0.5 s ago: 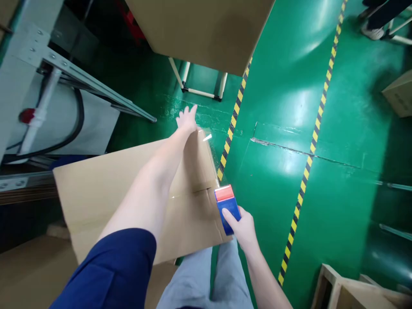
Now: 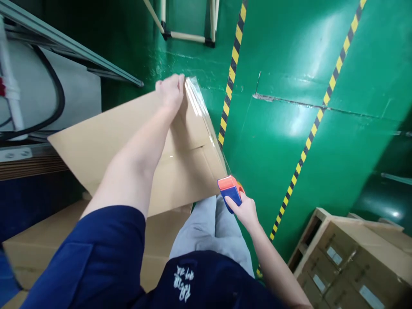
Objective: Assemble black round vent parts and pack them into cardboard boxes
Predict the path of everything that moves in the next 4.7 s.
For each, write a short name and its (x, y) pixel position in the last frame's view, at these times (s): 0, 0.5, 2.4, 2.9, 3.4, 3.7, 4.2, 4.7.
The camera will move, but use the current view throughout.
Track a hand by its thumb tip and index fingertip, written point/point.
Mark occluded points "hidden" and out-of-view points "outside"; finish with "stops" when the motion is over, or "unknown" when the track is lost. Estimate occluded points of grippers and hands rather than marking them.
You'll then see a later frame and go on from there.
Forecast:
blue and orange tape dispenser: (230, 192) (236, 201) (165, 245) (173, 234) (132, 222) (89, 208) outside outside
taped cardboard box: (145, 154) (161, 156) (168, 166) (185, 143) (197, 127) (210, 145) stops
left hand: (181, 72)/(181, 85) (191, 87)/(176, 76) (83, 145)/(84, 143) unknown
right hand: (227, 199)/(231, 199) (233, 202)/(239, 206) (149, 255)/(159, 249) (161, 248)/(169, 242) unknown

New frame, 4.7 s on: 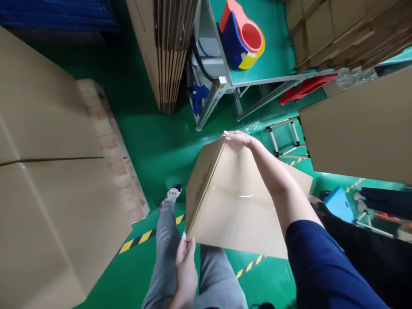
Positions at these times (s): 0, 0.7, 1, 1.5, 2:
taped cardboard box: (241, 197) (249, 193) (238, 181) (221, 162) (220, 165)
left hand: (193, 241)/(187, 235) (188, 225)/(185, 217) unknown
right hand: (223, 133)/(222, 138) (208, 152)/(210, 153) unknown

